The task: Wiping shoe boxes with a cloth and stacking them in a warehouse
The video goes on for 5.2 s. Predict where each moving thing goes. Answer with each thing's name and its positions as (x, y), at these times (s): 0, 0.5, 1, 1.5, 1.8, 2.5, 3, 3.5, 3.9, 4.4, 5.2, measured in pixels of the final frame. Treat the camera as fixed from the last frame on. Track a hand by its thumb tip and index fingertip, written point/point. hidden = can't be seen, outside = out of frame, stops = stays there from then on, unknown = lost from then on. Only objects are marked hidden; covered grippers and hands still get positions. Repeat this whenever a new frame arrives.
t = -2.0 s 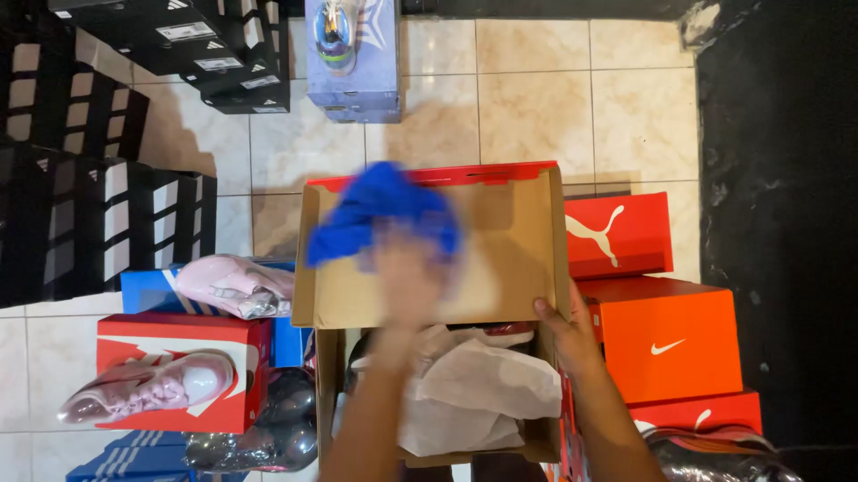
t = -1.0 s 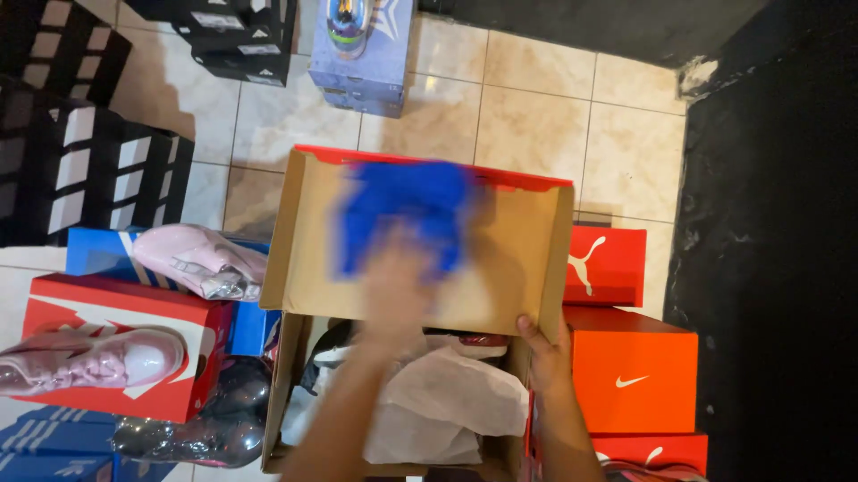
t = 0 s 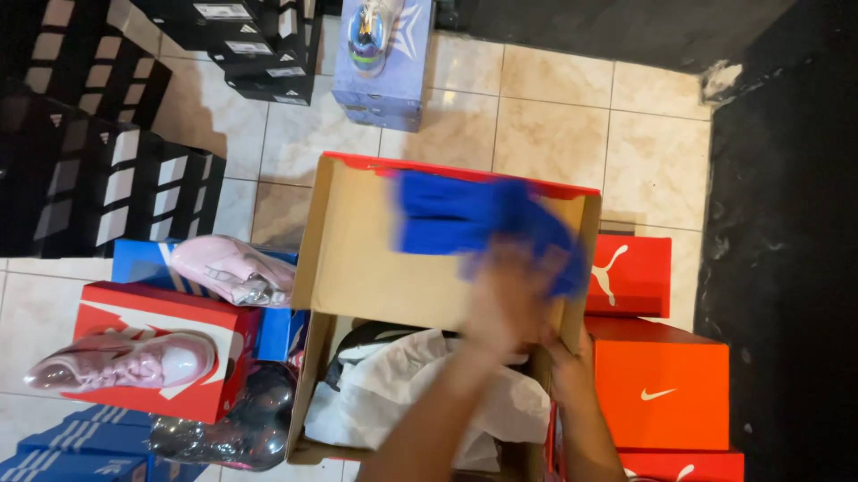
blue cloth: (489, 228) (367, 205) (505, 378) outside (300, 467) (456, 381) (549, 329) (570, 295) (573, 294) (564, 288) (584, 186)
red Puma shoe box: (436, 335) (448, 332) (452, 342) (461, 395) (456, 377) (447, 392) (635, 266) (632, 263) (631, 266) (634, 271) (686, 265)
left hand: (547, 303)/(560, 253) (397, 246)/(390, 208) (468, 444)/(508, 417) outside (300, 449)/(306, 403) unknown
right hand: (547, 332)/(549, 312) (553, 324)/(558, 300) (570, 338)/(581, 321) (630, 346)/(588, 368) (556, 387)/(577, 335) (567, 397)/(575, 358) (762, 251)/(759, 243) (703, 242)/(705, 239) (699, 243)/(705, 242) (699, 255)/(706, 261) (628, 206)/(612, 181)

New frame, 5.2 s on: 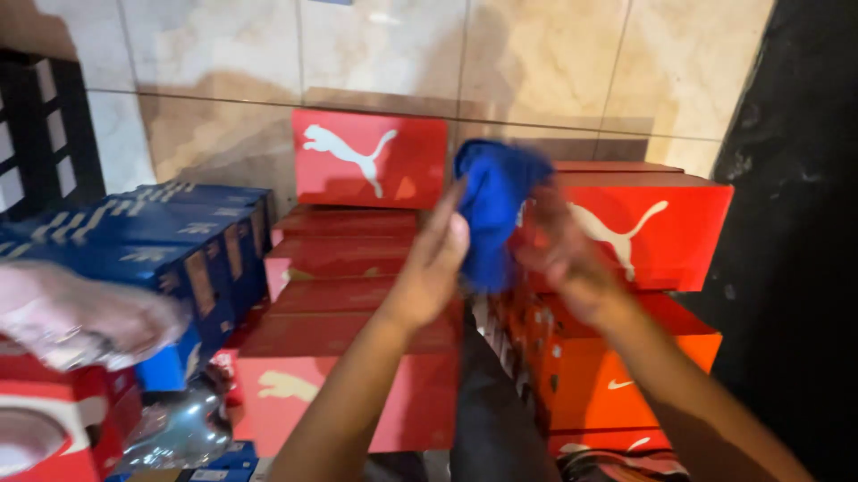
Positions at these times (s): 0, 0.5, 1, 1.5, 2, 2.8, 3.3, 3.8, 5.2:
blue cloth: (496, 208) (461, 181) (463, 178) (466, 196) (453, 192) outside outside outside outside
red Puma shoe box: (370, 159) (370, 159) (373, 134) (386, 159) (385, 155) (418, 382) (365, 442) (351, 457) (353, 465)
left hand: (468, 214)/(479, 188) (311, 191)/(313, 192) (319, 174)/(304, 177) (337, 159)/(305, 154) (328, 152)/(306, 149) outside outside outside outside/(177, 456)
right hand: (562, 251)/(553, 175) (465, 190)/(480, 172) (464, 177)/(473, 164) (473, 201)/(479, 191) (457, 191)/(462, 180) outside/(624, 461) outside outside outside/(422, 442)

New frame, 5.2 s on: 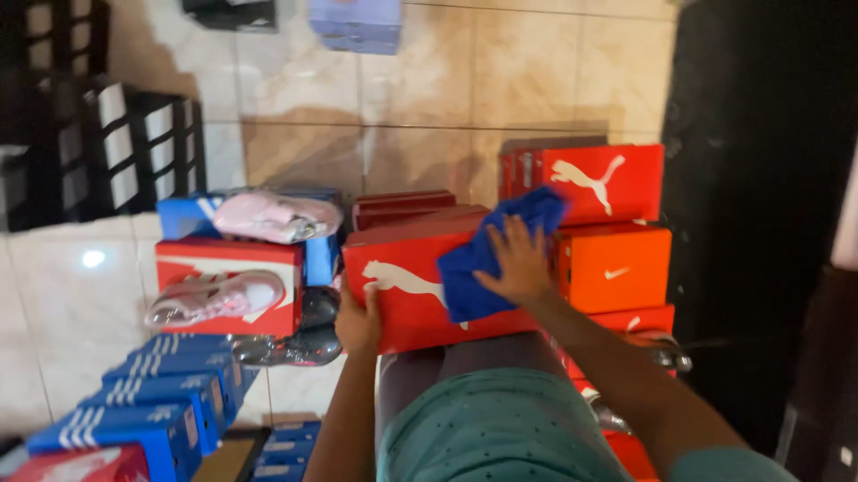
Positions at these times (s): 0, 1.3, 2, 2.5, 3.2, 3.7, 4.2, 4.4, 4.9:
blue cloth: (496, 254) (446, 238) (360, 270) (425, 261) (445, 266) (512, 272) (545, 307) (521, 310) (529, 345)
left hand: (369, 286)/(345, 273) (372, 289)/(340, 278) (353, 302)/(345, 295) (333, 304)/(337, 276) (365, 300)/(356, 282) (365, 291)/(341, 286) (366, 291)/(352, 303) (367, 292)/(355, 303) (377, 294)/(357, 305)
right hand: (469, 275)/(479, 229) (445, 251)/(431, 233) (371, 288)/(338, 253) (411, 301)/(399, 258) (425, 287)/(430, 244) (489, 297)/(501, 253) (499, 354)/(520, 307) (524, 305)/(549, 270) (538, 335)/(537, 305)

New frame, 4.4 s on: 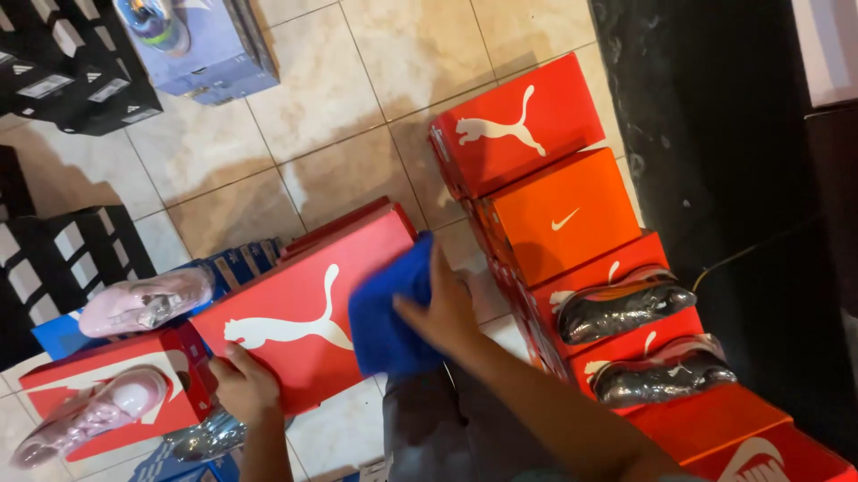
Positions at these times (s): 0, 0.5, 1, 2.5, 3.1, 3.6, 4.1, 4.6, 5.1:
blue cloth: (395, 311) (435, 344) (384, 242) (525, 349) (515, 352) (433, 404) (314, 440) (375, 427) outside
red Puma shoe box: (316, 308) (323, 313) (335, 318) (386, 318) (390, 322) (386, 324) (351, 316) (231, 425) (229, 410)
left hand: (227, 347)/(234, 359) (229, 348)/(227, 363) (236, 339)/(236, 354) (348, 279)/(334, 279) (346, 278)/(332, 279) (347, 276)/(331, 280) (314, 272)/(301, 274) (305, 471)/(299, 400) outside
right hand: (396, 304)/(419, 251) (439, 330)/(437, 293) (373, 228)/(394, 199) (515, 358)/(502, 349) (507, 362)/(490, 343) (465, 396)/(439, 371) (360, 401)/(340, 403) (389, 457)/(370, 425) (268, 429)/(284, 341)

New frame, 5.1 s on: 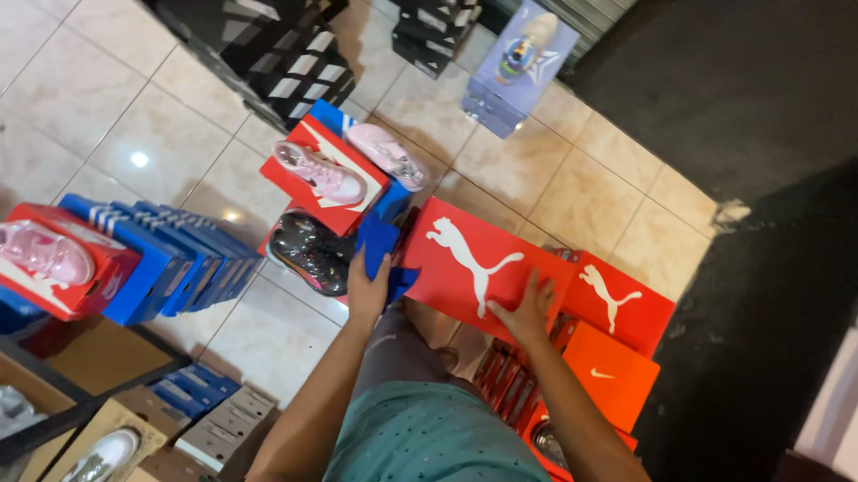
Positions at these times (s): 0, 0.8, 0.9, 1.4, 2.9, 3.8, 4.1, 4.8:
blue cloth: (379, 252) (422, 256) (429, 240) (414, 274) (551, 262) (512, 277) (515, 299) (613, 331)
red Puma shoe box: (483, 270) (498, 279) (496, 279) (496, 282) (494, 266) (505, 280) (502, 287) (526, 280)
left hand: (394, 257)/(375, 243) (420, 259)/(411, 263) (430, 242)/(422, 246) (414, 260)/(412, 268) (580, 274)/(566, 272) (452, 258)/(452, 231) (441, 268)/(442, 241) (465, 199)/(459, 193)
right hand: (487, 301)/(534, 272) (479, 309)/(543, 265) (485, 313)/(542, 275) (488, 313)/(543, 276) (500, 296)/(518, 305) (526, 297)/(549, 263) (479, 314)/(488, 283) (651, 329)/(640, 323)

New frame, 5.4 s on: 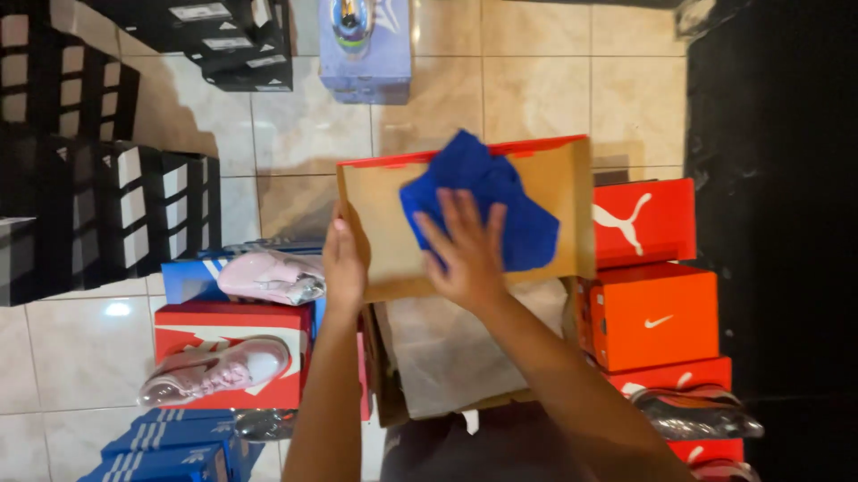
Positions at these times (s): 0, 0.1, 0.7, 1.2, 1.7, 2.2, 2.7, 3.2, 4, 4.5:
blue cloth: (476, 212) (473, 207) (507, 210) (508, 217) (472, 234) (433, 247) (415, 271) (410, 237) (549, 215) (506, 414)
red Puma shoe box: (469, 288) (473, 285) (464, 304) (477, 312) (483, 309) (489, 304) (482, 305) (489, 304) (490, 303) (490, 319)
left hand: (339, 217)/(341, 200) (345, 216)/(352, 209) (355, 238)/(357, 216) (365, 253)/(366, 226) (371, 248)/(370, 225) (366, 254)/(364, 227) (362, 261)/(362, 238) (370, 261)/(371, 231) (377, 249)/(376, 222) (317, 294)/(347, 301)
right hand: (427, 254)/(418, 215) (472, 245)/(479, 205) (512, 236)/(530, 197) (488, 252)/(499, 231) (479, 266)/(475, 260) (447, 281)/(451, 269) (433, 302)/(433, 284) (411, 275)/(402, 250) (524, 254)/(535, 229) (549, 403)/(516, 388)

